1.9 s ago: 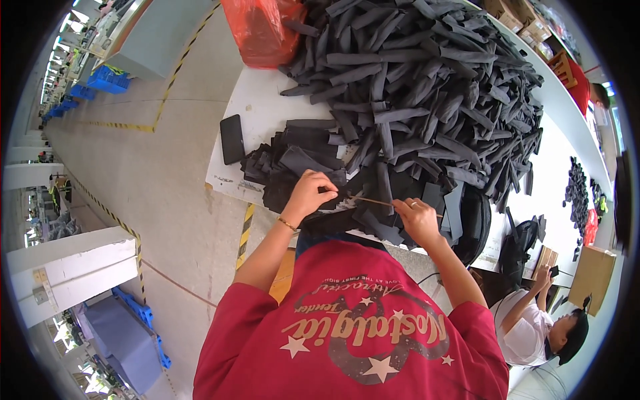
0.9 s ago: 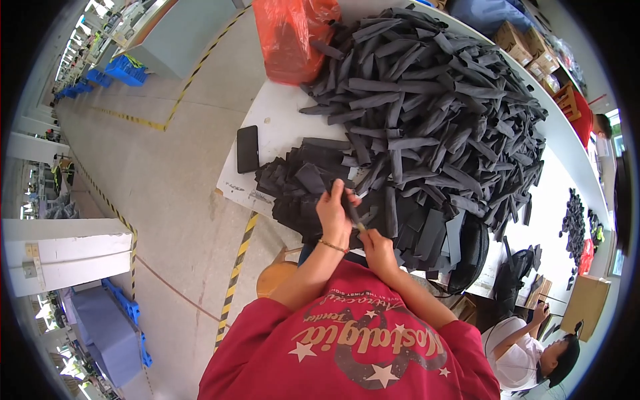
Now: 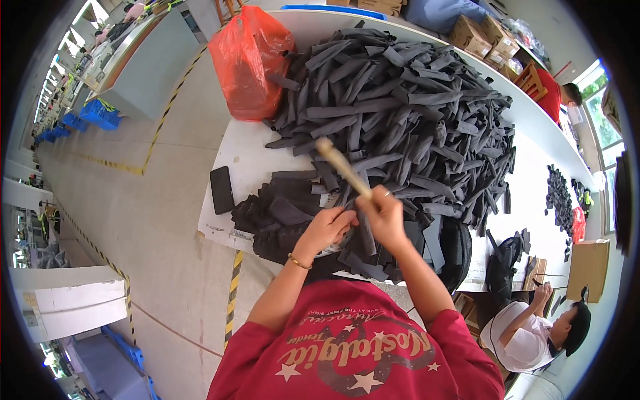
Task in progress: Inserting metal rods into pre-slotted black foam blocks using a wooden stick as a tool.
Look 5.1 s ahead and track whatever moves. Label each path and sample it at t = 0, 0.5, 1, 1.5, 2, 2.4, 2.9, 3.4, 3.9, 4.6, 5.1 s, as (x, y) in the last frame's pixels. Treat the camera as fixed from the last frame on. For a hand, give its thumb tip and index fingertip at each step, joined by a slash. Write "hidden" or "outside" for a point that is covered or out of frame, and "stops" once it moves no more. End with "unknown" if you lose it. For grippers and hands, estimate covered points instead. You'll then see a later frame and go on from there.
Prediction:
wooden hooked stick: (350, 175) (488, 60) (467, 112) (368, 240) (359, 245) (342, 238) (325, 228) (332, 228) (360, 268) (356, 257) (357, 274)
dark gray fabric tube: (350, 210) (451, 44) hidden hidden hidden hidden hidden hidden hidden hidden hidden
dark gray fabric tube: hidden hidden hidden (302, 240) (309, 239) (334, 234) (324, 230) (330, 230) (328, 235) (329, 223) (316, 228)
left hand: (355, 216)/(355, 224) (341, 239)/(341, 248) (309, 252)/(306, 251) (323, 249)/(321, 245) (317, 243)/(314, 236) (342, 243)/(340, 228) (313, 218)/(319, 216) (320, 214)/(325, 216) (307, 205)/(317, 211) (321, 202)/(330, 212) (288, 185)/(300, 186)
right hand: (360, 199)/(368, 205) (483, 50)/(477, 57) (457, 138)/(450, 138) (385, 258)/(385, 255) (387, 253)/(385, 247) (358, 250)/(353, 239) (344, 251)/(341, 243) (346, 251)/(350, 251) (370, 280)/(374, 278) (373, 276)/(376, 276) (382, 292)/(387, 285)

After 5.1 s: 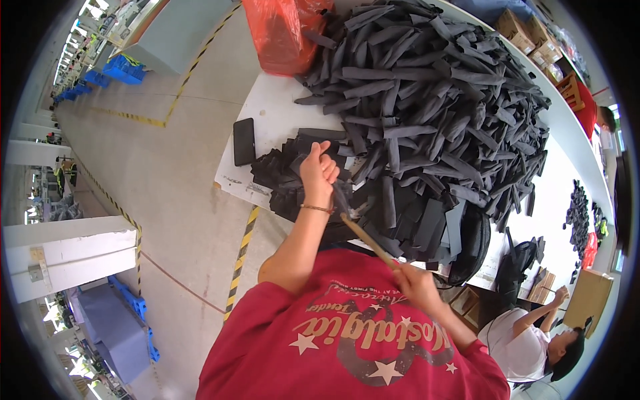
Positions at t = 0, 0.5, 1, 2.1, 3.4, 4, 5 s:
wooden hooked stick: (373, 246) (397, 154) (431, 139) (508, 37) (389, 221) (354, 211) (361, 240)
dark gray fabric tube: (337, 192) (361, 189) (385, 180) (457, 2) hidden hidden hidden
dark gray fabric tube: hidden hidden hidden hidden (328, 217) (347, 208) (323, 196)
left hand: (312, 143)/(326, 146) (327, 148)/(340, 154) (368, 234)/(361, 240) (337, 197)/(337, 203) (336, 217)/(333, 213) (354, 208)/(341, 190) (308, 164)/(315, 168)
right hand: (396, 269)/(401, 263) (376, 181)/(378, 181) (402, 158)/(400, 161) (498, 27)/(493, 34) (415, 237)/(413, 230) (372, 227)/(368, 217) (383, 264)/(385, 263)

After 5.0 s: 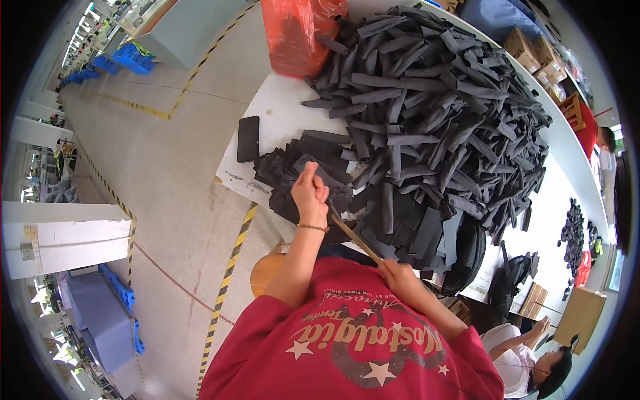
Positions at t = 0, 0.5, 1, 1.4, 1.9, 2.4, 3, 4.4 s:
wooden hooked stick: (360, 243) (393, 169) (420, 84) (500, 52) (384, 209) (358, 209) (348, 228) (374, 150)
dark gray fabric tube: (326, 196) (367, 202) (394, 153) hidden hidden hidden hidden hidden
dark gray fabric tube: hidden hidden hidden hidden (330, 198) (354, 204) (336, 209) (365, 209)
left hand: (314, 163)/(321, 168) (358, 174)/(361, 174) (379, 185)/(382, 202) (335, 205)/(333, 199) (335, 202)/(334, 199) (362, 204)/(354, 194) (324, 176)/(332, 179) (343, 201)/(345, 199)
right hand: (380, 268)/(382, 267) (379, 197)/(378, 196) (427, 108)/(426, 110) (491, 64)/(492, 66) (413, 223)/(409, 213) (371, 223)/(368, 212) (356, 239)/(355, 238) (380, 173)/(382, 171)

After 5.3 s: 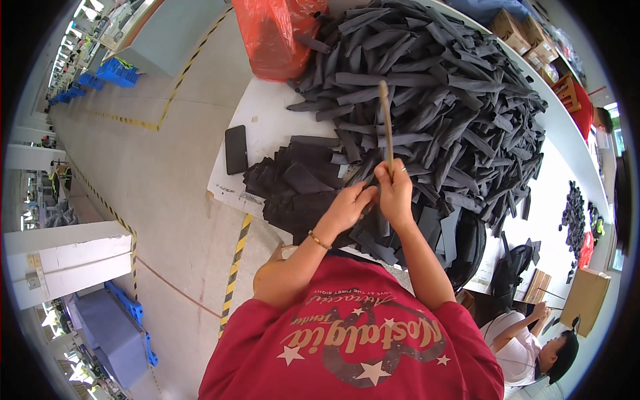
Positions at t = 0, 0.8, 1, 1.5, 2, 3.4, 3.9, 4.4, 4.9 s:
wooden hooked stick: (388, 135) (405, 140) (434, 124) (503, 49) (386, 180) (333, 203) (367, 237) (340, 186) (392, 71)
dark gray fabric tube: (370, 195) (373, 188) (385, 172) (466, 24) hidden hidden hidden hidden hidden
dark gray fabric tube: hidden hidden hidden hidden (317, 198) (336, 206) (326, 196) (353, 194) (384, 130)
left hand: (374, 188)/(374, 197) (376, 202)/(373, 215) (377, 197)/(375, 214) (320, 215)/(322, 220) (336, 206)/(334, 202) (326, 188)/(333, 189) (302, 165)/(311, 167) (361, 193)/(361, 185) (364, 168)/(366, 185)
right hand: (379, 170)/(379, 170) (382, 172)/(387, 178) (391, 153)/(395, 159) (499, 33)/(495, 40) (401, 206)/(400, 205) (355, 232)/(353, 228) (380, 259)/(386, 255) (367, 201)/(367, 195) (420, 81)/(417, 72)

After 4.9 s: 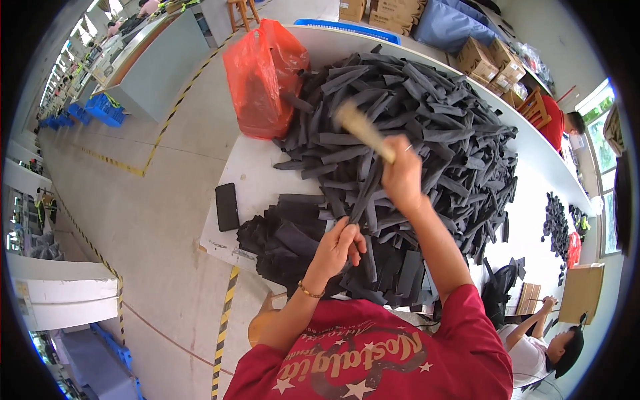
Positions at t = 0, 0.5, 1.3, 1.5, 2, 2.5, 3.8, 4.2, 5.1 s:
wooden hooked stick: (372, 138) (482, 103) (363, 271) (364, 274) (360, 275) (351, 269) (358, 256) (341, 207) (446, 147)
dark gray fabric tube: (366, 191) (448, 77) hidden hidden hidden hidden hidden hidden hidden
dark gray fabric tube: hidden hidden (304, 259) (308, 255) (311, 263) (340, 268) (337, 271) (352, 243) hidden
left hand: (350, 229)/(352, 243) (303, 275)/(304, 275) (321, 263)/(320, 258) (323, 262)/(322, 259) (322, 264)/(322, 261) (347, 274)/(346, 268) (294, 231)/(303, 233) (356, 251)/(356, 263) (318, 286)/(316, 282)
right hand: (398, 145)/(395, 137) (480, 98)/(477, 104) (387, 283)/(388, 276) (388, 284)/(388, 278) (384, 283)/(385, 278) (363, 279)/(362, 271) (355, 286)/(363, 270) (358, 231)/(368, 237) (439, 172)/(435, 178)

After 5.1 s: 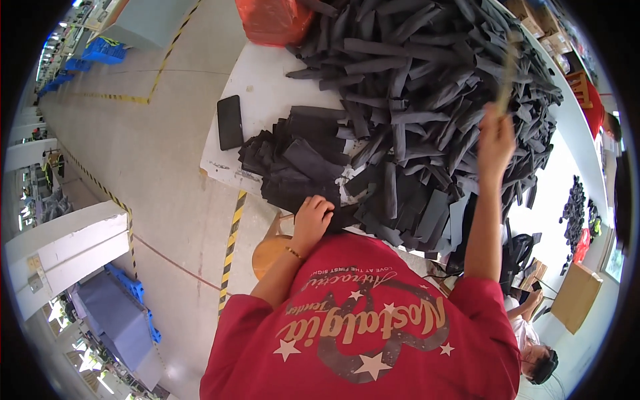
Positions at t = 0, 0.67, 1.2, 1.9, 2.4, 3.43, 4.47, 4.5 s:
wooden hooked stick: (505, 85) (376, 207) (375, 209) (333, 186) (341, 170) (365, 236) (502, 90) (514, 93)
dark gray fabric tube: hidden (319, 199) (324, 203) (336, 193) (347, 184) (325, 188) (402, 135) (445, 97)
left hand: (331, 214)/(329, 209) (325, 202)/(324, 194) (336, 205)/(336, 199) (326, 176)/(333, 174) (341, 168)/(345, 169) (294, 149)/(306, 157) (377, 198)/(375, 214) (371, 202)/(369, 217)
right hand: (493, 110)/(486, 115) (406, 220)/(404, 210) (400, 219)/(398, 208) (351, 214)/(355, 219) (357, 206)/(359, 205) (386, 259)/(391, 260) (469, 83)/(461, 98) (496, 74)/(485, 88)

